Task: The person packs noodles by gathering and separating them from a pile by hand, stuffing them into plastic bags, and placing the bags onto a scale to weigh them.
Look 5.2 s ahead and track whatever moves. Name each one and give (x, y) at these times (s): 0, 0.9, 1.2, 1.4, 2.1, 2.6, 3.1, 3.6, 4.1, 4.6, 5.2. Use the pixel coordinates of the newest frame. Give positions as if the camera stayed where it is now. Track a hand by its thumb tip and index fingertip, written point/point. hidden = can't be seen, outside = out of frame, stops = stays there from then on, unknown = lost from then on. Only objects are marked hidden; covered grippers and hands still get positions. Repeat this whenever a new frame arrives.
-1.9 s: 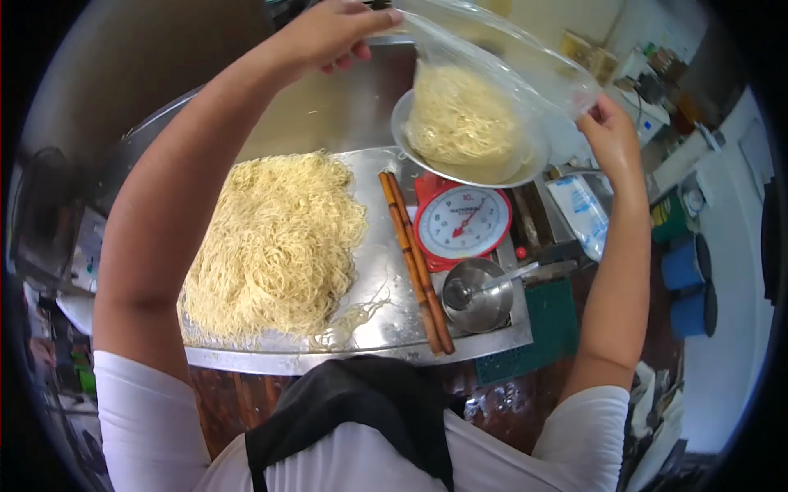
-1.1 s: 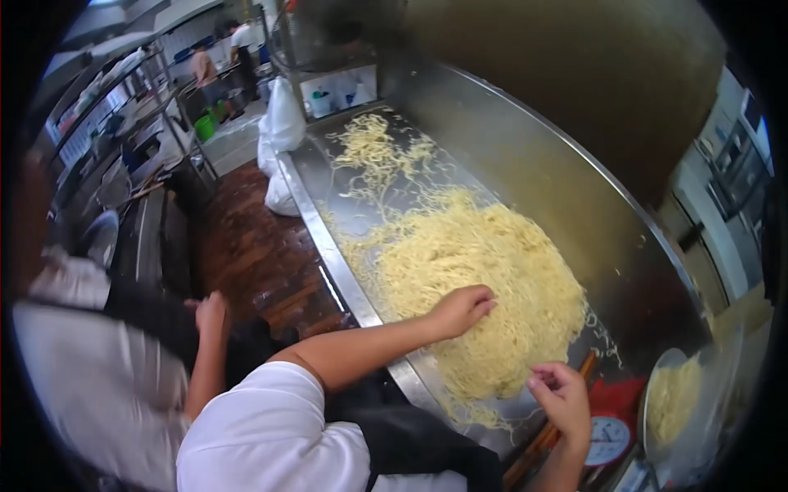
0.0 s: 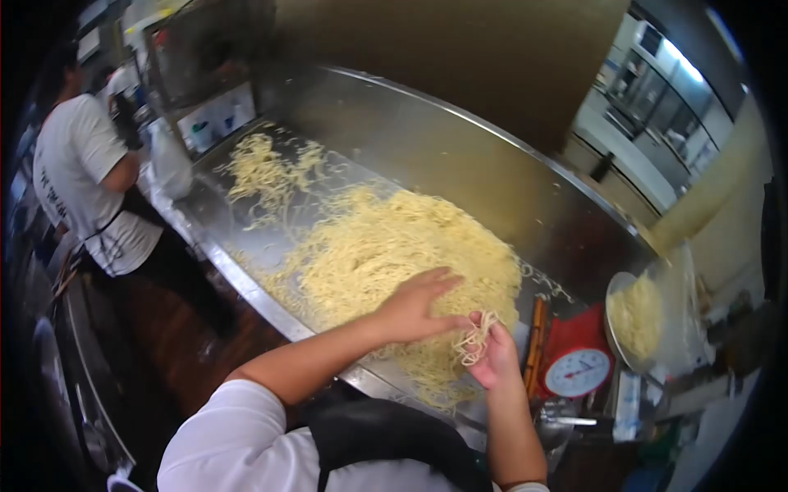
clear plastic bag of noodles: (646, 314) (646, 314) (646, 314) (646, 314) (649, 321) (643, 326) (648, 319) (647, 317) (643, 312) (649, 315) (666, 296)
small clump of noodles: (475, 338) (537, 362) (538, 397) (552, 412) (742, 367) (677, 314) (675, 322) hidden hidden hidden hidden
left hand: (459, 315)/(459, 279) (379, 278)/(369, 272) (327, 96)/(280, 91) (429, 77)/(397, 66) (679, 318)/(677, 302) (676, 313)/(675, 297) (677, 306)/(671, 253) (681, 292)/(674, 273) (672, 283)/(666, 264) (677, 279)/(673, 273) (719, 224)/(722, 233)
right hand: (492, 321)/(476, 319) (564, 343)/(548, 347) (558, 374)/(550, 381) (565, 394)/(559, 396) unknown

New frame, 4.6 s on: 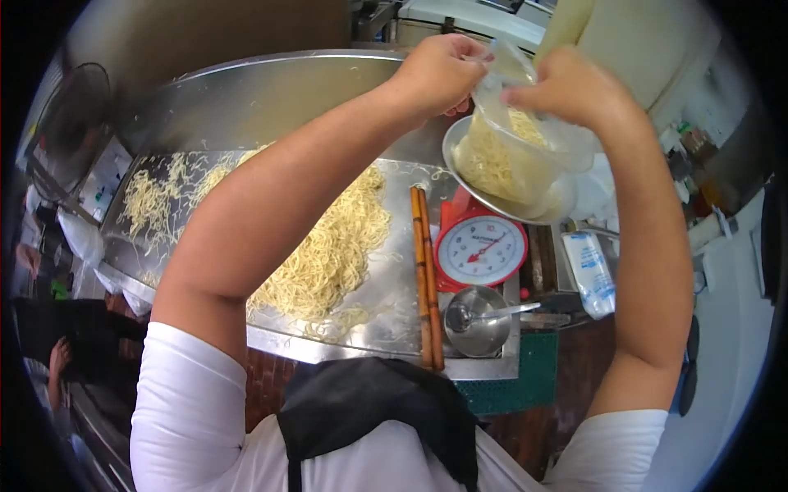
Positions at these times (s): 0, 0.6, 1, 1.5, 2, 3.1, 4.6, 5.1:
clear plastic bag of noodles: (515, 145) (464, 92) (325, 315) (319, 318) (317, 314) (330, 322) (306, 319) (322, 315)
left hand: (492, 68)/(490, 67) outside (297, 276)/(302, 284) (264, 300)/(266, 305) (257, 318)/(262, 322) (287, 311)/(293, 317) (268, 353)/(268, 279) (305, 304)/(306, 291)
right hand: (522, 101)/(552, 93) outside (545, 169)/(546, 164) (503, 137)/(508, 148) (470, 122)/(480, 134) outside (320, 313)/(313, 312) (319, 330)/(318, 273)

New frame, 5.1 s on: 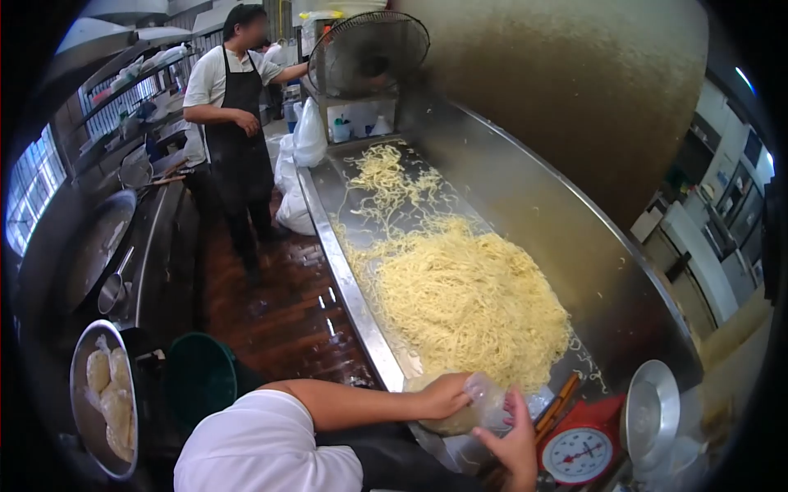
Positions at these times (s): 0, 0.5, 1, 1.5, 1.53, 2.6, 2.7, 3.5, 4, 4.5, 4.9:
clear plastic bag of noodles: (462, 408) (465, 407) (451, 412) (444, 412) (445, 413) (456, 411) (456, 409) (459, 424) (460, 425) (463, 428) (465, 421)
left hand: (473, 397)/(480, 389) (460, 407)/(472, 374) (460, 403)/(458, 395) (485, 387)/(480, 395) (480, 396)/(479, 391) (457, 409)/(471, 388) (457, 411)/(453, 396) (473, 407)/(491, 397) (471, 408)/(480, 407) (473, 412)/(468, 416) (471, 410)/(469, 406)
right hand: (477, 427)/(510, 391) (472, 407)/(469, 407) (472, 397)/(468, 397) (493, 374)/(482, 379) (497, 373)/(487, 381) (450, 424)/(448, 432) (458, 420)/(449, 428) (490, 403)/(484, 404) (475, 412)/(500, 393) (472, 416)/(478, 410) (477, 420)/(478, 413)

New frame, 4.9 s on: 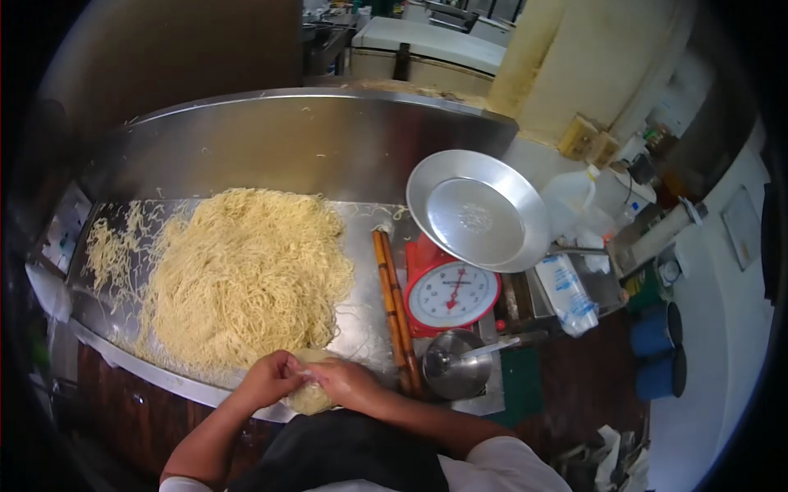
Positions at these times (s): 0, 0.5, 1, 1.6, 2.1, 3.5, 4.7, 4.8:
clear plastic bag of noodles: (310, 387) (303, 384) (255, 360) (174, 353) (158, 487) hidden hidden hidden
left hand: (302, 376)/(301, 370) (310, 383)/(312, 374) (254, 363)/(243, 376) (174, 357)/(165, 374) (146, 484)/outside outside (54, 296)/(42, 305) (58, 295)/(45, 301)
right hand: (316, 377)/(311, 370) (292, 379)/(297, 379) (274, 342)/(278, 345) (230, 354)/(237, 358) (233, 416)/(239, 418) outside (131, 388)/(140, 388) (131, 384)/(141, 384)

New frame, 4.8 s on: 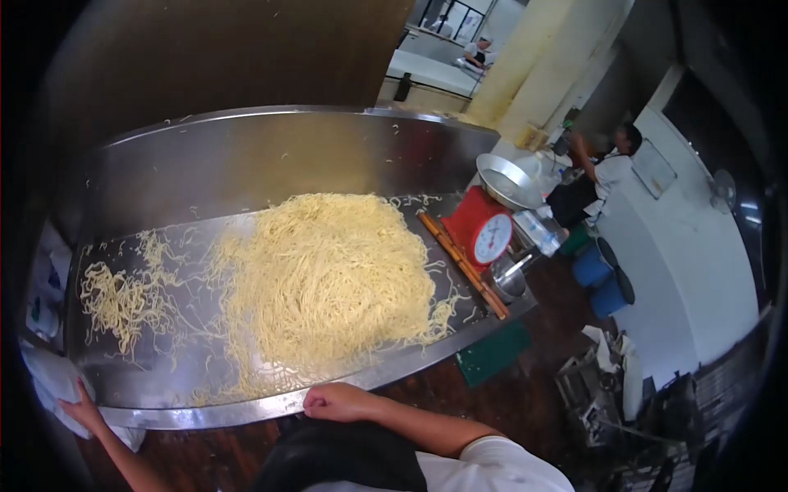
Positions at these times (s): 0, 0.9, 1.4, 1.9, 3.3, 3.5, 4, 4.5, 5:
clear plastic bag: hidden hidden (45, 325) (259, 378) (221, 435) (215, 441) (189, 423) (206, 442) (205, 463)
large handful of noodles: hidden hidden hidden hidden hidden (266, 276) (268, 174) (254, 274) (253, 262)
right hand: (310, 414)/(312, 410) (306, 409)/(304, 404) (224, 391)/(217, 370) (263, 320)/(255, 325) (276, 286)/(263, 260) (269, 288)/(263, 267) (278, 102)/(250, 115) (282, 263)/(275, 249) (259, 288)/(253, 257)

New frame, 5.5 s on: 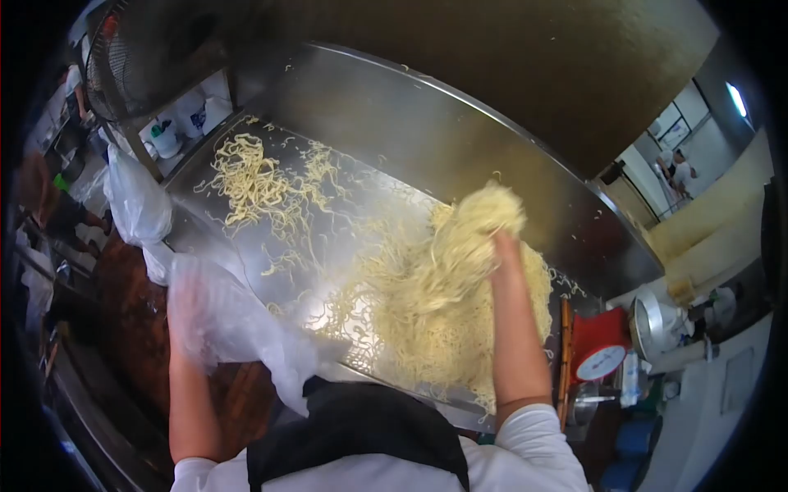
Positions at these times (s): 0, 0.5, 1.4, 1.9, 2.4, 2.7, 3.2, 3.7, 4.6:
clear plastic bag: (240, 322) (269, 293) (351, 216) (406, 144) (558, 246) (505, 147) (571, 267) (555, 282) (373, 311)
large handful of noodles: (468, 240) (654, 118) (468, 311) (522, 308) (518, 293) (531, 291) (523, 308) (540, 279) (389, 321)
left hand: (201, 287)/(196, 270) (212, 255)/(219, 248) (307, 145)/(324, 127) (327, 115)/(333, 105) (482, 175)/(493, 179) (438, 107)/(443, 106) (535, 215)/(535, 215) (507, 352)/(518, 348) (359, 238)/(370, 224)

